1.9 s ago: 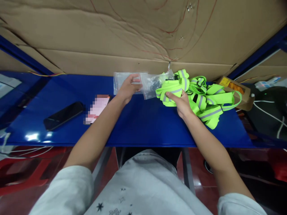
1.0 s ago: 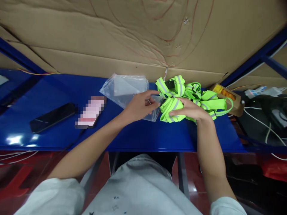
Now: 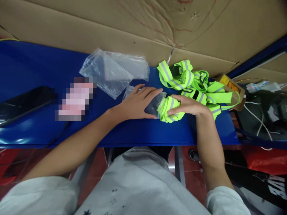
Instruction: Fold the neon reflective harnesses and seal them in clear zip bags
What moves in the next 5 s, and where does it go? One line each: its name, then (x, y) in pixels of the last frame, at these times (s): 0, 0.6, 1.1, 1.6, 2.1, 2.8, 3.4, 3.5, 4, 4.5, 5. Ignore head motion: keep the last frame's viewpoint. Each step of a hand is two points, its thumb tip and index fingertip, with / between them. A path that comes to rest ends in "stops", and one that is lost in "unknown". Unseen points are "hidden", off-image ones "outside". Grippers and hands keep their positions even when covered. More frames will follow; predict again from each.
neon reflective harness: (171, 109) (165, 108) (161, 106) (158, 111) (155, 106) (151, 106) (149, 105) (148, 106) (150, 106) (148, 104) (116, 103)
clear zip bag: (150, 103) (149, 106) (146, 104) (125, 101) (121, 97) (122, 97) (121, 96) (120, 96) (122, 96) (147, 104) (115, 100)
left hand: (155, 117)/(162, 91) (156, 118)/(159, 94) (156, 113)/(156, 95) (156, 123)/(156, 99) (153, 117)/(153, 94) (154, 116)/(154, 99) (154, 114)/(153, 99) (153, 116)/(152, 102) (154, 115)/(157, 99) (158, 116)/(160, 99) (148, 107)/(152, 107)
right hand: (167, 115)/(164, 104) (162, 111)/(162, 98) (160, 100)/(158, 96) (157, 101)/(153, 100) (155, 115)/(150, 97) (156, 107)/(151, 104) (158, 114)/(150, 103) (156, 113)/(148, 104) (154, 111)/(148, 102) (154, 110)/(153, 104) (145, 136)/(144, 116)

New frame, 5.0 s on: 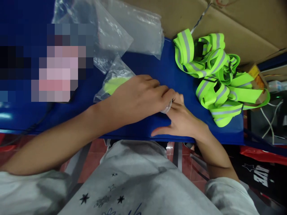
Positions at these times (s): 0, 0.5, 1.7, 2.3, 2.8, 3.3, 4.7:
neon reflective harness: (117, 85) (171, 88) (145, 103) (156, 106) (157, 107) (158, 106) (158, 109)
clear zip bag: (116, 81) (169, 89) (147, 100) (155, 103) (157, 105) (159, 102) (158, 106)
left hand: (162, 97)/(164, 97) (182, 109)/(192, 40) (169, 83)/(164, 74) (167, 78)/(168, 70) (170, 83)/(170, 86) (169, 73)/(172, 82) (166, 79)/(164, 84)
right hand: (154, 134)/(152, 107) (177, 113)/(195, 81) (174, 97)/(171, 93) (179, 93)/(176, 91) (179, 92)/(180, 75) (186, 87)/(188, 91) (176, 92)/(177, 91)

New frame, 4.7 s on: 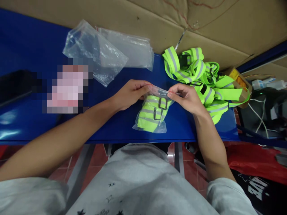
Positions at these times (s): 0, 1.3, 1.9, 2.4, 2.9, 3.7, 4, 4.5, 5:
neon reflective harness: (153, 112) (154, 116) (153, 120) (156, 119) outside (1, 23) stops
clear zip bag: (153, 110) (153, 114) (152, 120) (156, 116) outside outside stops
neon reflective harness: (185, 64) (185, 64) (185, 64) (185, 64) (185, 64) (186, 64) (199, 60) (157, 98) (150, 111)
left hand: (157, 87)/(157, 90) (160, 92)/(155, 93) (162, 96)/(158, 99) (161, 90)/(161, 91) (54, 23)/outside (141, 82)/(147, 74) (160, 96)/(163, 94) (154, 77)/(160, 85) (155, 104)/(159, 89)
right hand: (167, 96)/(168, 95) (163, 96)/(165, 97) (160, 99)/(162, 99) (171, 86)/(170, 98) (186, 76)/(174, 91) (186, 80)/(184, 71) (225, 42)/(224, 38) (143, 139)/(120, 140) (171, 79)/(171, 72)

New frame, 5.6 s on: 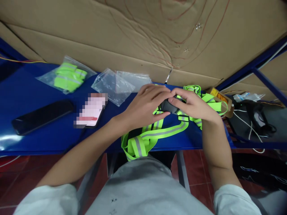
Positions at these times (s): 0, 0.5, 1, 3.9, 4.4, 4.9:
neon reflective harness: (150, 130) (147, 131) (150, 134) (163, 149) (163, 145) (162, 144)
left hand: (167, 110)/(172, 95) (155, 117)/(157, 112) (150, 121)/(161, 114) (117, 111)/(115, 91) (162, 143)/(173, 115) (162, 142)/(173, 113)
right hand: (168, 102)/(170, 102) (158, 123)/(156, 108) (164, 121)/(163, 108) (218, 125)/(213, 111) (174, 142)/(169, 122) (168, 139)/(164, 122)

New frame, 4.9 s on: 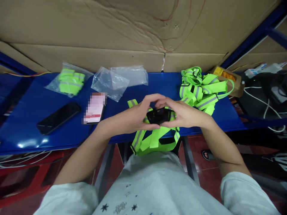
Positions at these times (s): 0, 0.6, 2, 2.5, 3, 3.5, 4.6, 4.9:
neon reflective harness: (156, 130) (154, 130) (150, 113) (149, 114) (146, 115) (144, 117) (156, 113) (157, 111)
right hand: (163, 126)/(157, 110) (160, 123)/(155, 106) (161, 77)/(151, 87) (154, 84)/(155, 78) (145, 93)/(144, 88) (146, 91)/(145, 77) (148, 76)/(157, 72) (151, 66)/(156, 65)

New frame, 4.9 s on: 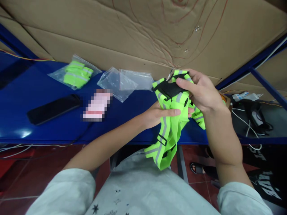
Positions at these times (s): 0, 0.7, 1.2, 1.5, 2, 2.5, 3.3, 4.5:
neon reflective harness: (170, 116) (162, 123) (162, 123) (160, 121) (166, 110) (159, 118) (158, 108) (160, 108)
left hand: (184, 112)/(188, 105) (172, 106)/(177, 103) (166, 100)/(176, 105) (169, 104)/(169, 101) (171, 106)/(172, 104) (162, 94)/(168, 102) (159, 98)/(164, 102) (162, 105)/(165, 102)
right hand: (174, 79)/(174, 78) (176, 98)/(173, 92) (175, 105)/(169, 101) (176, 112)/(168, 97) (167, 90)/(174, 83) (167, 109)/(162, 101) (166, 104)/(166, 102) (162, 103)/(165, 93)

